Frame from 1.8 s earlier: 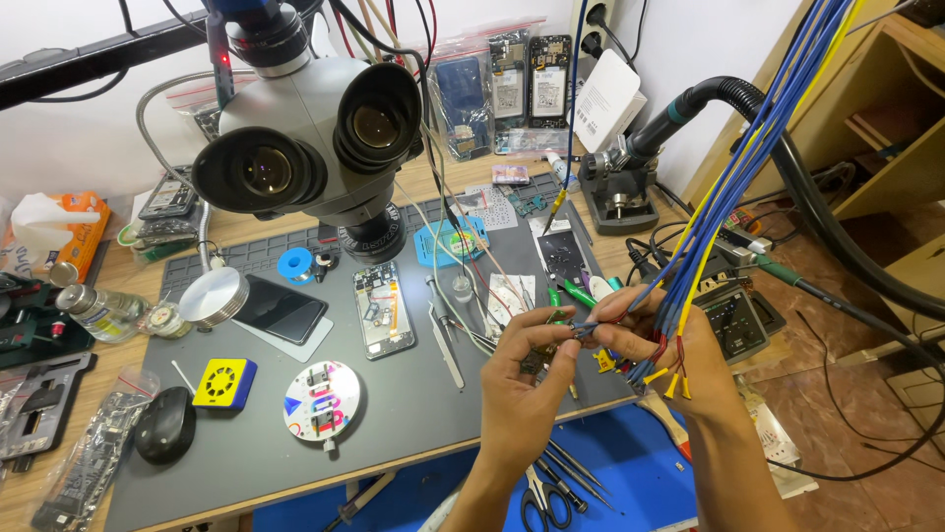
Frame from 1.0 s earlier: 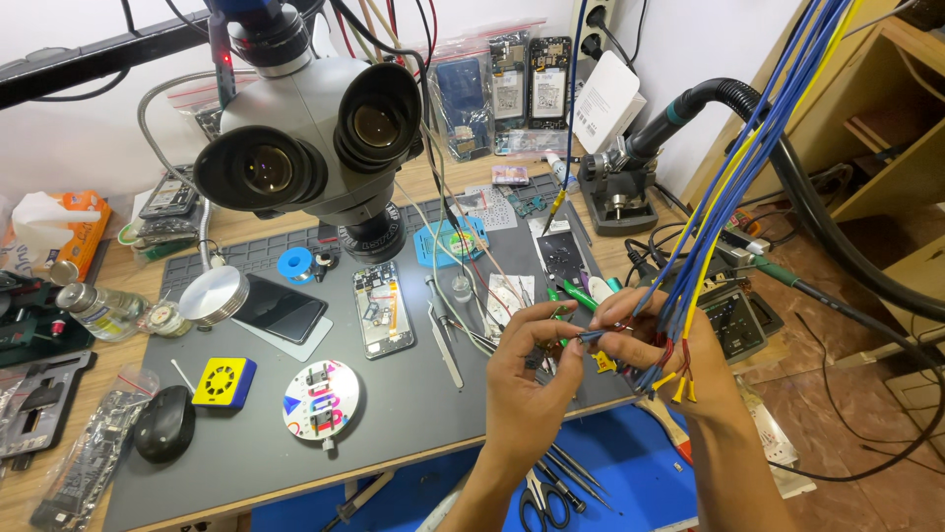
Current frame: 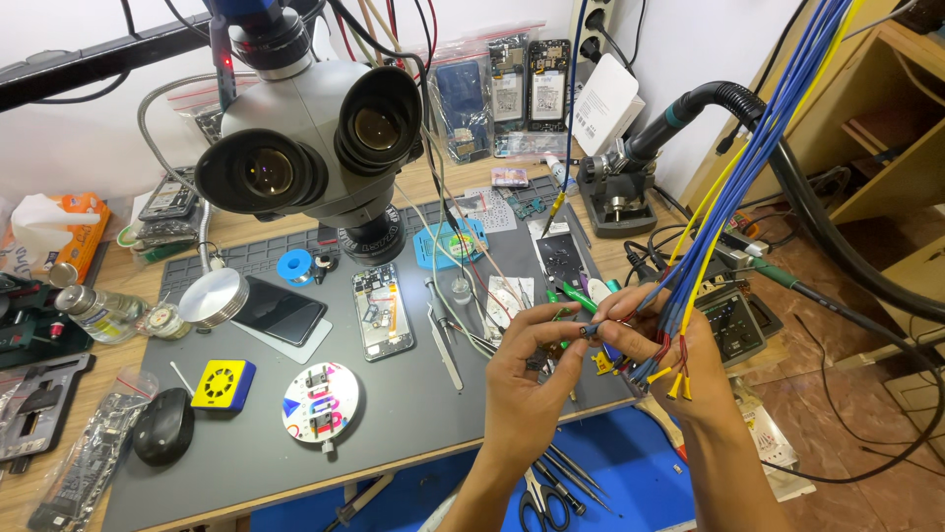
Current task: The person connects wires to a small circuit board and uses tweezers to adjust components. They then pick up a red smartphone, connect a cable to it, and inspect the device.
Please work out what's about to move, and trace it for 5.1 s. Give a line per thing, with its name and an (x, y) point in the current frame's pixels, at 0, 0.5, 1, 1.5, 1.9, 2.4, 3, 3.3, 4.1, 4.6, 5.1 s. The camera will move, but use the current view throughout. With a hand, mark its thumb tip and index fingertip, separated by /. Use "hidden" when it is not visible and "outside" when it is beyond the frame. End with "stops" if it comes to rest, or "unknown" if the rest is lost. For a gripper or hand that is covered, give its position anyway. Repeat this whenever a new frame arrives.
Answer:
small green circuit board: (543, 361) (546, 364) (546, 358) (520, 347) (544, 367) (558, 315) (573, 260) (624, 247) (641, 243) (643, 245) (640, 255)
blue and yellow power cable bundle: (727, 199) (728, 200) (746, 191) (763, 178) (801, 179) (782, 144) (763, 109) (807, 100) (784, 123) stops
left hand: (580, 342)/(586, 331) (585, 344)/(589, 334) (583, 334)/(590, 328) (554, 326)/(559, 323) (578, 351)/(582, 348) unknown
right hand: (604, 330)/(617, 317) (609, 332)/(622, 316) (605, 335)/(615, 318) (706, 341)/(718, 289) (751, 379)/(740, 342) (674, 365)/(636, 345) (693, 326)/(696, 316) (671, 299)/(677, 294) (670, 289)/(681, 282) (672, 286)/(686, 282) (662, 301)/(669, 280)

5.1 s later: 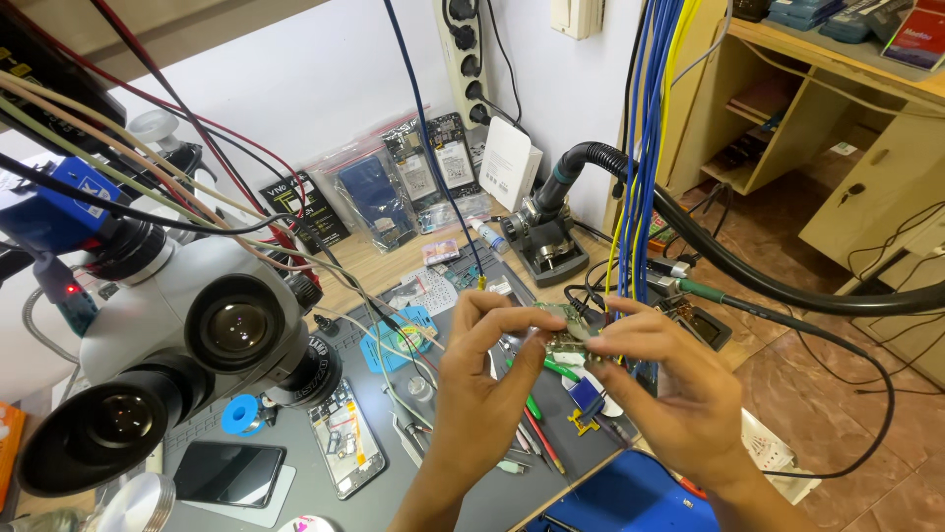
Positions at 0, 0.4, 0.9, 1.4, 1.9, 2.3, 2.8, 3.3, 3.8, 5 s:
small green circuit board: (563, 331) (549, 326) (540, 337) (541, 345) (543, 358) (548, 356) (538, 355) (528, 358) (515, 334) (530, 330)
blue and yellow power cable bundle: (641, 177) (639, 177) (639, 172) (638, 174) (636, 183) (642, 174) (647, 143) (641, 158) (593, 265) (618, 213)
long metal tweezers: (411, 446) (411, 446) (411, 446) (411, 446) (411, 446) (411, 446) (411, 446) (411, 446) (411, 446) (470, 476)
left hand: (544, 334)/(561, 321) (540, 333)/(531, 302) (538, 343)/(545, 306) (543, 354)/(560, 322) (551, 365)/(569, 331) (564, 358)/(567, 338) (550, 354)/(561, 342) (540, 360)/(547, 339) (532, 343)/(529, 310) (536, 354)/(533, 339)
right hand: (598, 369)/(596, 349) (573, 371)/(573, 352) (585, 355)/(586, 350) (578, 352)/(584, 353) (578, 348)/(585, 349) (573, 352)/(585, 351) (566, 346)/(578, 355) (558, 350)/(571, 357) (697, 427)/(683, 364) (462, 481)/(472, 474)

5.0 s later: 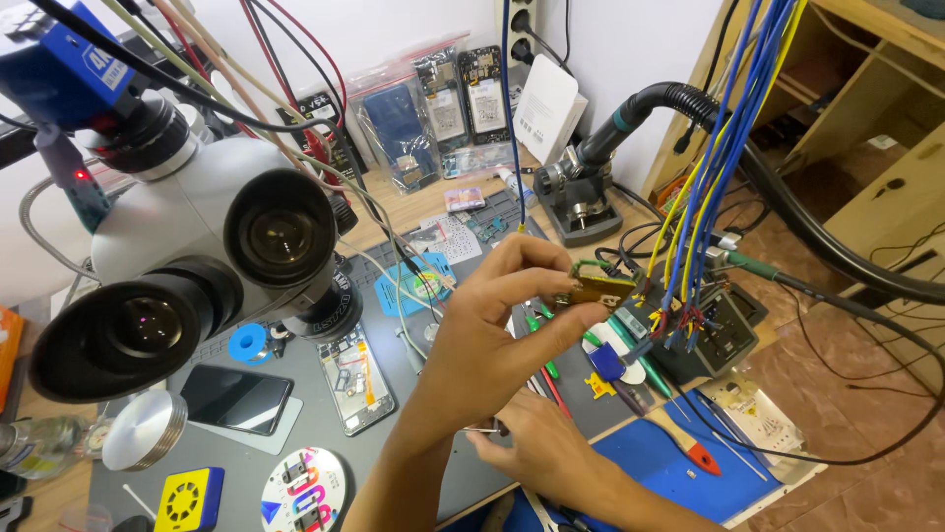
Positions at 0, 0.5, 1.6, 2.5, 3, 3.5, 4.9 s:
small green circuit board: (594, 287) (605, 291) (618, 301) (612, 302) (618, 304) (620, 311) (593, 303)
blue and yellow power cable bundle: (723, 163) (734, 151) (765, 91) (759, 82) (765, 85) (764, 93) (730, 136)
long metal tweezers: (484, 430) (667, 417) (730, 323) (728, 329) (732, 326) (752, 344) (865, 415)
left hand: (598, 314)/(595, 297) (590, 295)/(605, 283) (605, 321)/(616, 315) (607, 319)/(616, 305) (610, 322)/(620, 312) (623, 334)/(619, 316) (605, 308)/(611, 304)
right hand: (474, 434)/(485, 429) (675, 397)/(639, 385) (657, 305)/(644, 295) (651, 292)/(636, 300) (652, 296)/(639, 299) (663, 311)/(655, 319) (739, 375)/(746, 354)

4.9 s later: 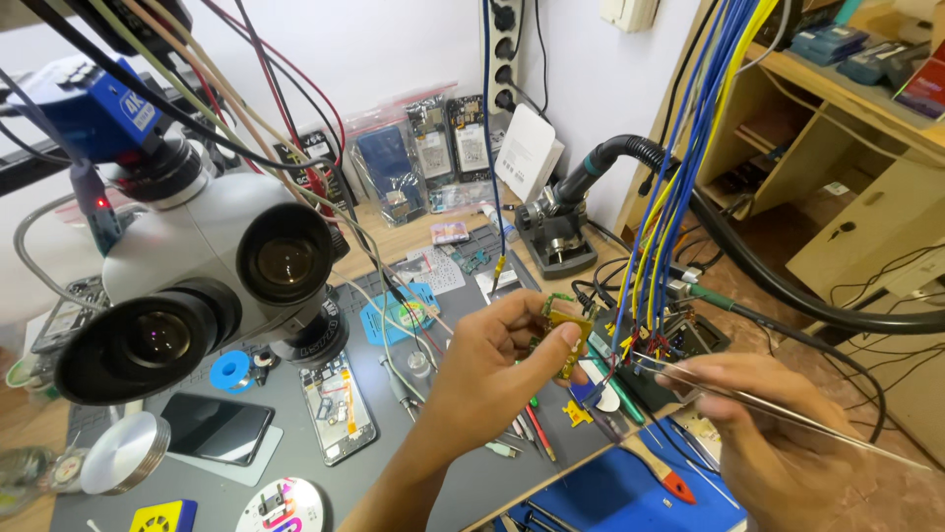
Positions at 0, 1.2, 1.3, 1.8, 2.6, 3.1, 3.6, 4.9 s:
small green circuit board: (565, 328) (576, 349) (575, 348) (575, 343) (577, 346) (577, 354) stops
blue and yellow power cable bundle: (676, 185) (685, 164) (685, 163) (691, 155) (697, 156) (687, 163) stops
long metal tweezers: (775, 409) (730, 385) (730, 384) (723, 373) (727, 377) (732, 394) stops
left hand: (576, 332)/(582, 329) (583, 351)/(597, 340) (583, 353)/(597, 340) (583, 340)/(593, 334) (586, 353)/(597, 339) (587, 364)/(599, 353) stops
right hand: (696, 395)/(702, 375) (665, 367)/(669, 355) (665, 366)/(669, 356) (660, 351)/(654, 348) (666, 362)/(668, 359) (672, 376)/(674, 367) stops

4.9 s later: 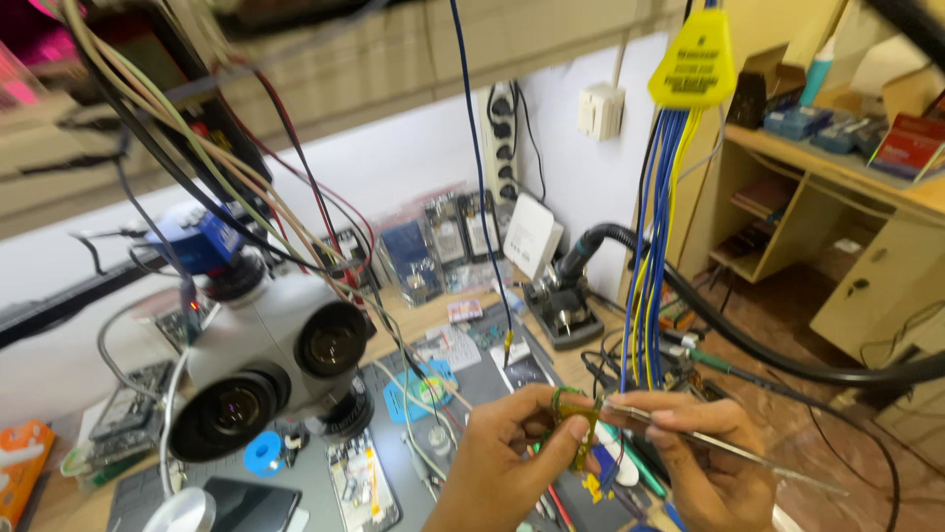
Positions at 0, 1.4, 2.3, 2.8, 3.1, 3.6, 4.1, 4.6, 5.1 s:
small green circuit board: (576, 417) (579, 417) (582, 410) (567, 402) (569, 403) (557, 417) (543, 403) (552, 398) (565, 407)
long metal tweezers: (721, 445) (731, 449) (731, 440) (750, 446) (657, 413) (650, 435) (664, 437) (756, 430) (731, 448)
left hand: (583, 423)/(591, 412) (589, 426)/(598, 414) (589, 419)/(601, 407) (576, 411)/(586, 405) (581, 412)/(592, 408) (584, 421)/(585, 415) (569, 403)/(569, 403) (578, 399)/(577, 392) (588, 414)/(591, 403)
right hand: (661, 432)/(662, 425) (671, 434)/(671, 423) (671, 427)/(671, 417) (718, 431)/(672, 421) (664, 429)/(641, 415) (632, 439)/(607, 415) (677, 433)/(663, 415) (735, 434)/(741, 407) (681, 436)/(694, 427)

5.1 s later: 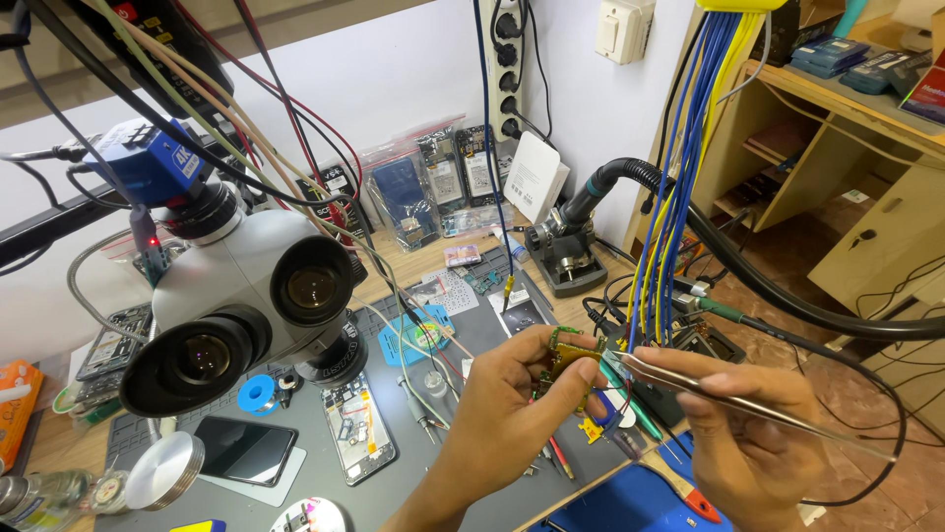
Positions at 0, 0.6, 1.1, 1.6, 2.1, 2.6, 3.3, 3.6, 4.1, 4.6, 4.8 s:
blue and yellow power cable bundle: (679, 185) (680, 186) (688, 166) (680, 173) (686, 174) (686, 181) (684, 188) (683, 188) (686, 189) (683, 192) (678, 196)
long metal tweezers: (750, 405) (747, 413) (731, 402) (723, 392) (732, 396) (752, 412) (754, 417) (754, 418) (757, 412) stops
left hand: (595, 367)/(599, 355) (601, 374)/(606, 364) (603, 373)/(605, 359) (597, 361)/(597, 352) (600, 362)/(602, 356) (609, 381)/(612, 367) (603, 374)/(610, 369) (602, 375)/(609, 367) stops
right hand: (696, 392)/(710, 383) (685, 396)/(685, 384) (681, 388)/(689, 384) (700, 409)/(675, 362) (685, 405)/(674, 359) (694, 398)/(699, 389) (687, 397)/(699, 395) (688, 397)/(698, 395) (694, 399)/(704, 386) stops

